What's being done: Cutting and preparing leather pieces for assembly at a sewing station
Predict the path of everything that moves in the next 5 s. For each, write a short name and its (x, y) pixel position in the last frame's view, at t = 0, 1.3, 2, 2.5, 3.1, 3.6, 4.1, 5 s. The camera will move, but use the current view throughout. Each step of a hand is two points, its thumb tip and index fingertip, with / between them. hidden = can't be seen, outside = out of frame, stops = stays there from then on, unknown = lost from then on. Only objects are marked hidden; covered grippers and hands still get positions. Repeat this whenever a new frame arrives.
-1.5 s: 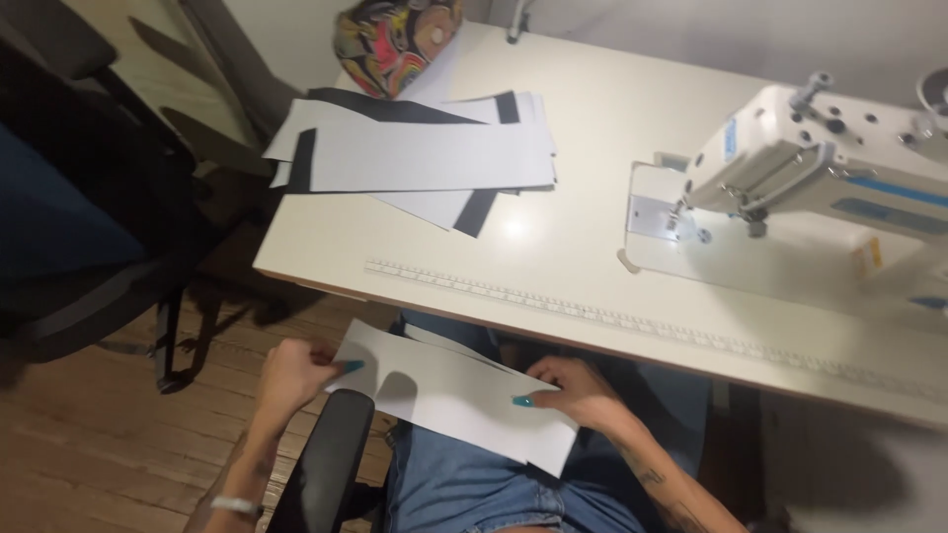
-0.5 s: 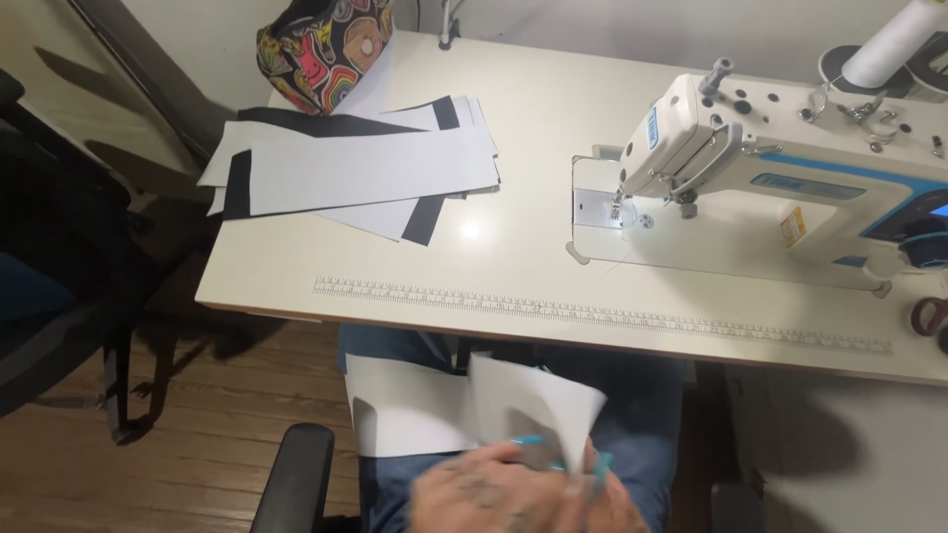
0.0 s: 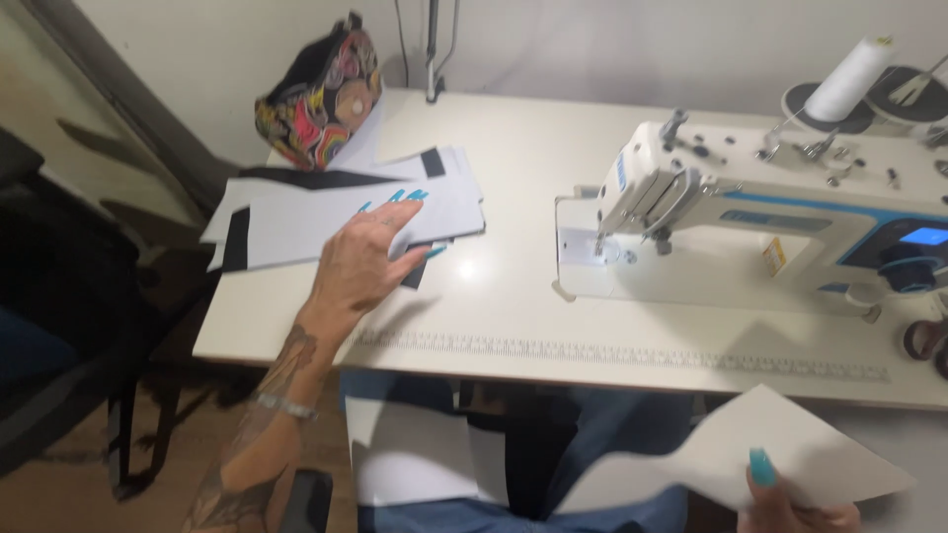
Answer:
white rectangular panel: (733, 459) (646, 437) (686, 441) (724, 384) (562, 356) (579, 406) (586, 428) (601, 464)
black leather strip with white lining: (348, 218) (463, 244) (454, 297) (482, 324) (473, 345) (484, 353) (519, 400) hidden
left hand: (426, 250)/(420, 201) (349, 224)/(345, 214) (546, 381)/(569, 349) (540, 347)/(545, 346) (519, 362)/(533, 366) (544, 385)/(559, 392) (562, 403)/(550, 424) (570, 429)/(572, 439)
right hand: (754, 452)/(775, 448) (688, 404)/(672, 371) (729, 425)/(706, 408) (706, 438)/(699, 404) (538, 407)/(578, 357) (647, 396)/(651, 366) (623, 414)/(620, 406) (651, 461)/(654, 451)

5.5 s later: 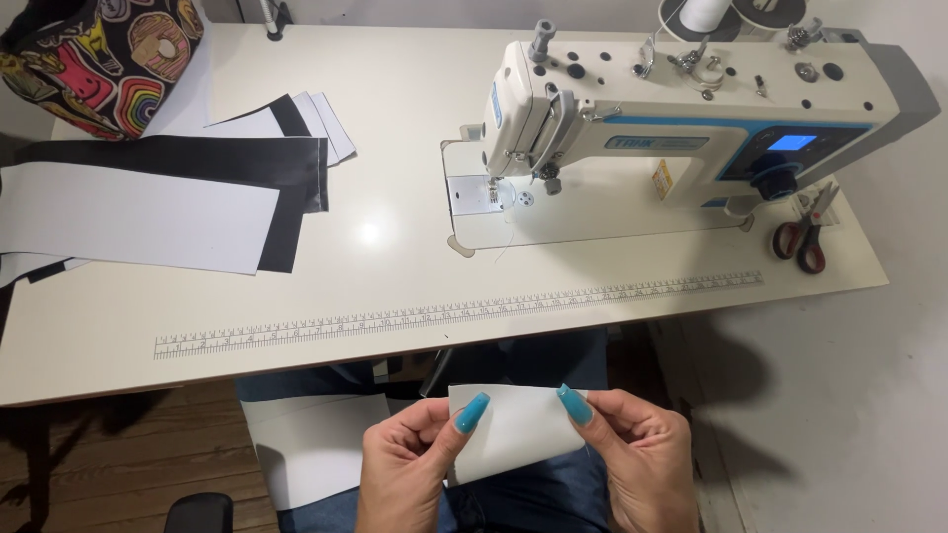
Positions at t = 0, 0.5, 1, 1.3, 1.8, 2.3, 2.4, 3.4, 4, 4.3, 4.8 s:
white rectangular panel: (514, 431) (515, 428) (524, 428) (530, 429) (594, 450) (702, 326) (655, 222) (367, 259) (358, 251) stops
black leather strip with white lining: hidden hidden hidden hidden hidden hidden (346, 401) (216, 275) (220, 253) stops
left hand: (476, 407)/(485, 405) (476, 411)/(484, 405) (485, 405)/(492, 407) (488, 409)/(496, 411) (552, 430)/(559, 415) (493, 411)/(506, 400) (384, 335)/(401, 308) (267, 272)/(229, 243) (453, 286)/(478, 235) (443, 277)/(476, 246) (429, 270)/(473, 246)
right hand: (570, 406)/(568, 393) (571, 410)/(568, 399) (583, 406)/(580, 398) (588, 413)/(590, 400) (614, 432)/(605, 400) (946, 219)/outside (909, 146)/outside (494, 239)/(518, 223) (497, 225)/(531, 216) (498, 224)/(532, 219) (493, 218)/(530, 214)

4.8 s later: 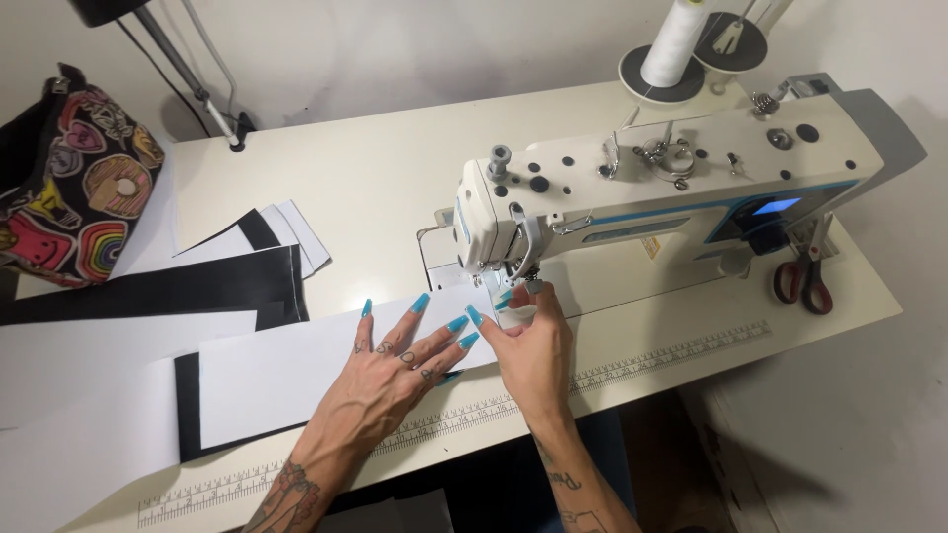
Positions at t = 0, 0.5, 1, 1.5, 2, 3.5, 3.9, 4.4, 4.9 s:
white rectangular panel: (338, 367) (329, 374) (334, 371) (333, 372) (331, 372) (332, 348) (336, 322) (331, 303) (325, 281)
black leather strip with white lining: (188, 407) (179, 418) (177, 422) (173, 429) (174, 428) (185, 402) (184, 367) (186, 350) (188, 317)
left hand: (418, 373)/(461, 341) (430, 373)/(461, 340) (440, 380)/(468, 345) (435, 378)/(466, 344) (436, 371)/(462, 339) (441, 357)/(466, 325) (430, 337)/(456, 310) (420, 312)/(450, 289) (421, 291)/(449, 269)
right hand: (477, 314)/(515, 302) (517, 378)/(518, 366) (504, 404)/(499, 383) (496, 412)/(491, 381) (496, 415)/(493, 376) (699, 297)/(703, 279) (696, 298)/(700, 280) (698, 299)/(711, 277) (700, 295)/(710, 281)

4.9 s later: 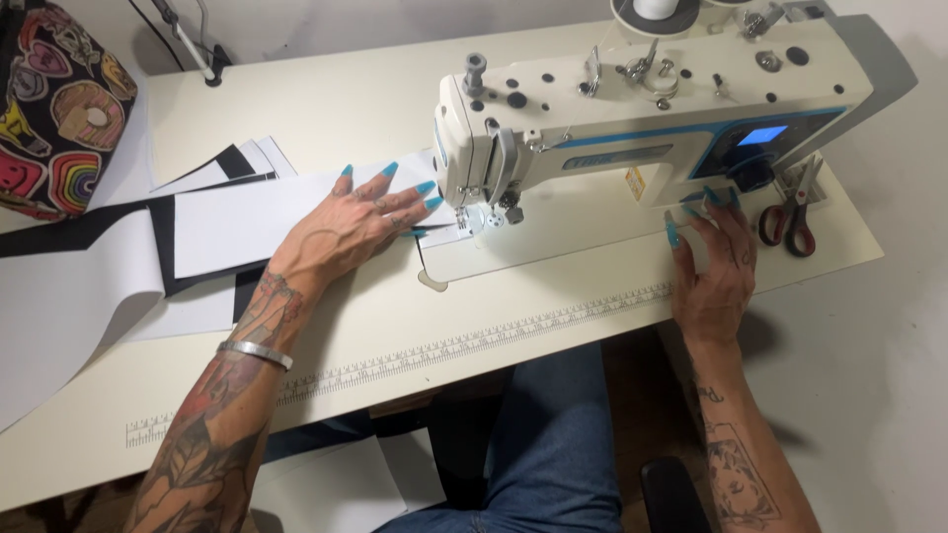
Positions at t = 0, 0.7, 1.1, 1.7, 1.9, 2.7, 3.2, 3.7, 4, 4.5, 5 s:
white rectangular panel: (304, 218) (304, 218) (304, 215) (301, 217) (301, 217) (380, 196) (408, 181) (401, 178) (383, 189) (346, 200) (337, 195)
black leather strip with white lining: (163, 246) (165, 247) (164, 244) (166, 250) (178, 246) (257, 151) (318, 112) (286, 90) (224, 127) (119, 198) (156, 230)
stack of black and white leather pieces: (118, 222) (118, 222) (118, 222) (118, 222) (118, 222) (118, 222) (108, 281) (123, 327) (153, 396) (145, 399) (170, 377)
colorful patterned zip pouch: (59, 111) (59, 111) (59, 111) (59, 111) (59, 111) (59, 111) (59, 111) (59, 111) (59, 111) (59, 111) (17, 108)
left hand: (401, 230)/(429, 209) (399, 228)/(429, 206) (403, 228)/(427, 199) (11, 352)/outside (55, 371)/(7, 326) (205, 182)/(236, 141) (272, 250)/(264, 202) (210, 268)/(188, 221) (247, 336)/(220, 279) (247, 340)/(222, 281) (7, 170)/outside
right hand: (678, 235)/(689, 220) (681, 235)/(689, 219) (676, 237)/(692, 216) (633, 281)/(638, 263) (420, 360)/(403, 329) (254, 153)/(277, 116) (289, 94)/(340, 76) (272, 82)/(267, 42) (244, 193)/(200, 182) (114, 224)/(41, 197) (231, 217)/(210, 188)

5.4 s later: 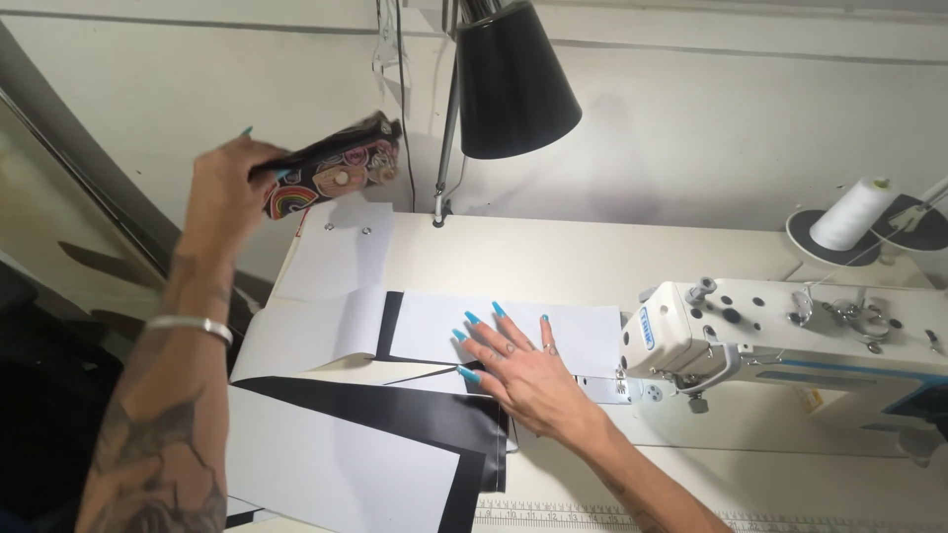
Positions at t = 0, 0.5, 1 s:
colorful patterned zip pouch: (329, 170) (367, 214) (357, 227)
left hand: (271, 175)/(286, 159) (332, 211)/(336, 149) outside/(359, 491)
right hand: (470, 373)/(460, 337) (480, 369)/(461, 333) outside/(511, 480)

